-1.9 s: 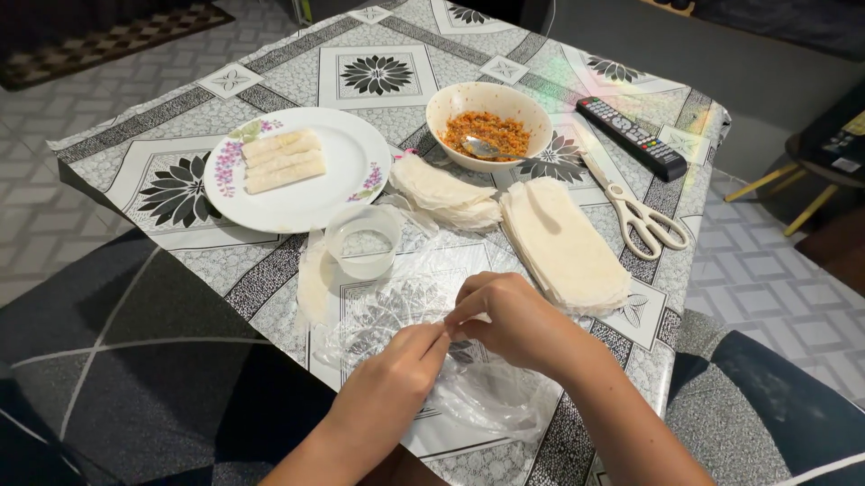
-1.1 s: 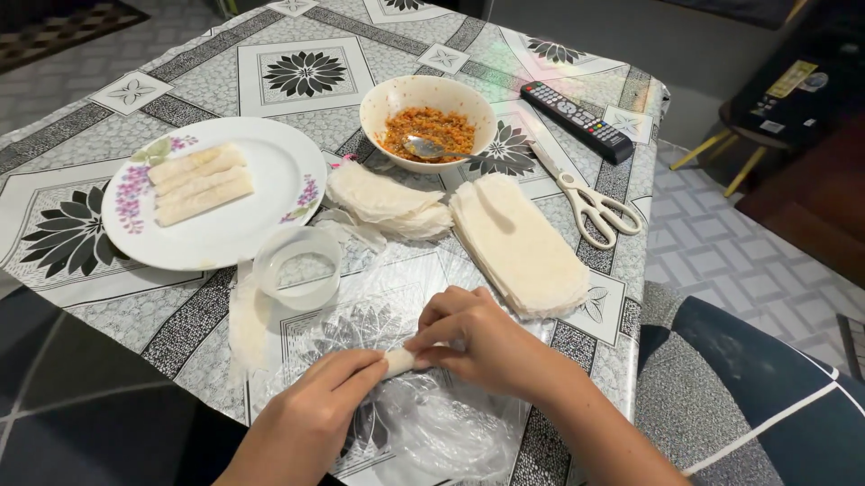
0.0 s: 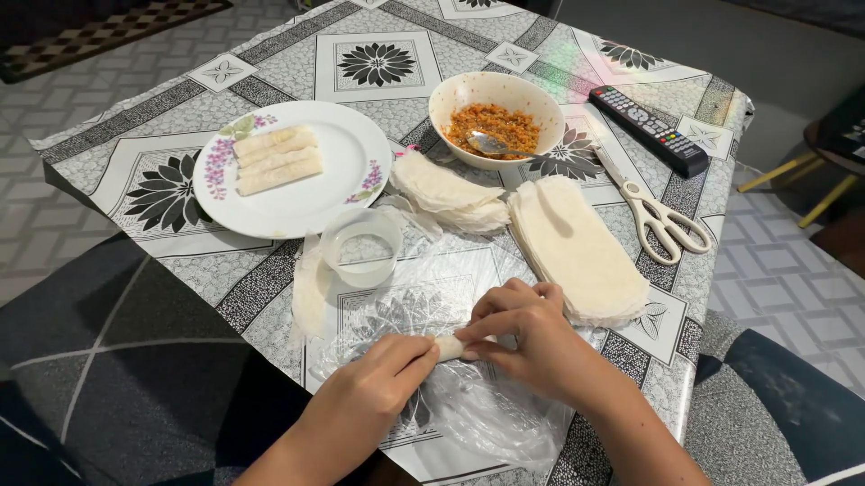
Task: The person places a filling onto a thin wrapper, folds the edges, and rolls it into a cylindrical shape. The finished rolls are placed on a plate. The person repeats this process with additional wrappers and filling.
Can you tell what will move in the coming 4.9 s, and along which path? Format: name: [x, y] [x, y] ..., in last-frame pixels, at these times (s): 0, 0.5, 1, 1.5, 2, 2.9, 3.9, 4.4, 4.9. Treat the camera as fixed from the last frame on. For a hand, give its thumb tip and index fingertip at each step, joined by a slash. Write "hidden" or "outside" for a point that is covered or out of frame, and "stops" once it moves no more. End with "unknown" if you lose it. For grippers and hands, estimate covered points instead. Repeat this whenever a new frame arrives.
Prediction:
rolled spring roll: [449, 347] [439, 350] [448, 352] [449, 353] [447, 362] [416, 340] [283, 184] stops
clear plastic sheet: [439, 351] [439, 351] [439, 351] [439, 351] [439, 351] [439, 351] [439, 351] [439, 351] [408, 362]
left hand: [410, 384]/[435, 349] [429, 394]/[435, 368] [423, 397]/[428, 359] [416, 417]/[419, 368] [422, 396]/[418, 360] [366, 367]/[359, 340] [254, 205]/[235, 183] [238, 193]/[228, 178] [366, 381]/[347, 357]
right hand: [469, 360]/[454, 339] [469, 358]/[456, 339] [469, 353]/[462, 335] [480, 365]/[469, 332] [478, 378]/[473, 347] [467, 350]/[454, 315] [313, 186]/[324, 161] [362, 168]/[371, 149] [409, 423]/[420, 385]

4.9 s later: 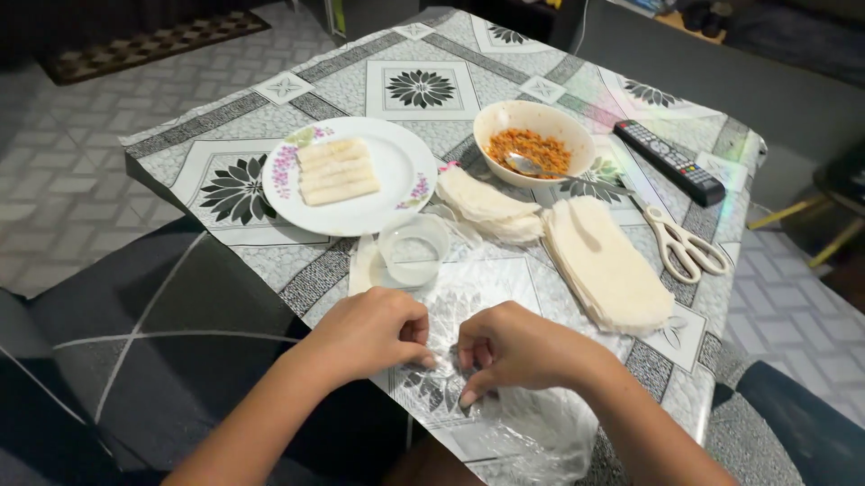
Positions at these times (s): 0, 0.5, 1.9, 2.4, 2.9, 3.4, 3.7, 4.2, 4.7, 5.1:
clear plastic sheet: [462, 354] [482, 353] stops
long rectangular wrapper: [608, 263] [608, 263] [580, 258] [564, 264] [531, 306] [510, 335] [505, 330] stops
metal spoon: [537, 169] [537, 169] [537, 169] [537, 169] [537, 169] [537, 169] [537, 169] [588, 150] [581, 135] [566, 142]
left hand: [428, 367]/[409, 345] [406, 378]/[394, 354] [573, 206]/[564, 207] [563, 218]/[545, 188] [532, 238]/[525, 215] [502, 264]/[504, 251] [521, 251]/[515, 237] [488, 199]/[506, 163] stops
right hand: [467, 405]/[475, 373] [516, 482]/[517, 447] [606, 234]/[632, 204] [578, 240]/[605, 205] [580, 285]/[574, 288] [546, 307]/[559, 312] [606, 227]/[632, 217] [636, 149]/[620, 147] [612, 116]/[602, 114] [602, 126]/[589, 125]

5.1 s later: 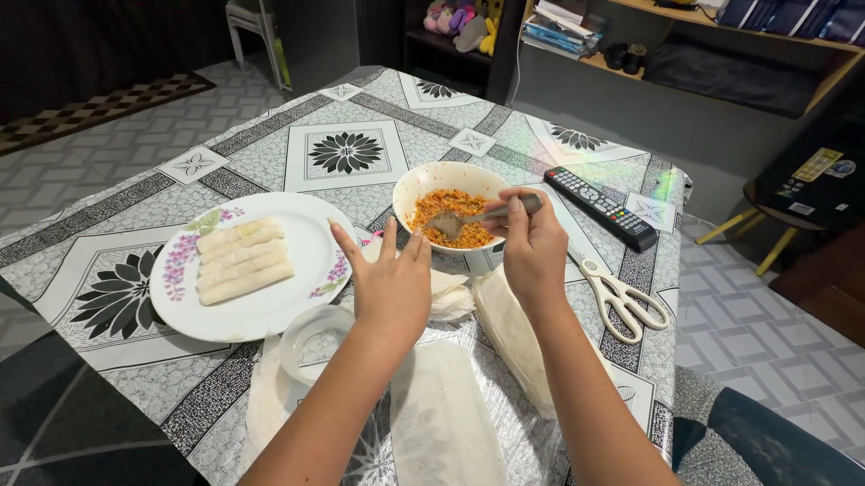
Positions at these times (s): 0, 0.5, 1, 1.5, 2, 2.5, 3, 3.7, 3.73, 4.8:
metal spoon: [480, 217] [488, 224] [497, 220] [487, 223] [489, 225] [495, 225] [527, 317] [554, 322] [555, 317] [501, 245]
left hand: [406, 277]/[418, 238] [403, 275]/[419, 236] [391, 276]/[415, 241] [389, 278]/[411, 236] [393, 258]/[405, 230] [393, 252]/[410, 222] [391, 349]/[408, 308] [385, 428]/[397, 399] [387, 427]/[399, 398] [415, 291]/[416, 276]
right hand: [514, 199]/[501, 197] [537, 212]/[534, 200] [551, 208]/[547, 198] [537, 211]/[535, 201] [541, 214]/[537, 203] [551, 218]/[547, 208] [595, 302]/[593, 280] [629, 336]/[634, 311] [629, 328]/[635, 305] [481, 285]/[477, 271]

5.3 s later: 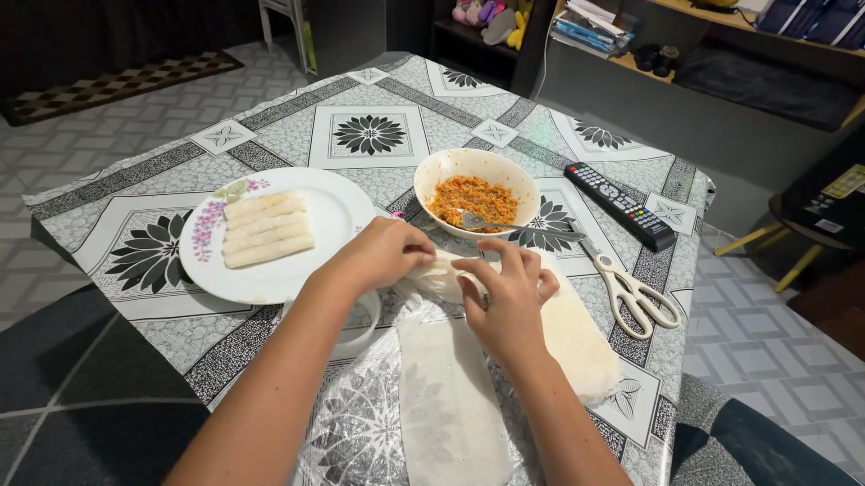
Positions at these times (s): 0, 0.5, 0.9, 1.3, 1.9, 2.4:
small curved wrapper piece: [438, 267] [440, 258] [440, 259] [417, 209] [448, 230] [439, 253]
left hand: [426, 259]/[430, 251] [422, 247]/[424, 245] [427, 257]/[427, 253] [398, 215]/[404, 215] [437, 225]/[441, 222] [436, 230]/[439, 227]
right hand: [466, 287]/[456, 272] [457, 288]/[453, 281] [457, 287]/[455, 258] [458, 275]/[463, 252] [447, 275]/[463, 234] [462, 268]/[471, 237]

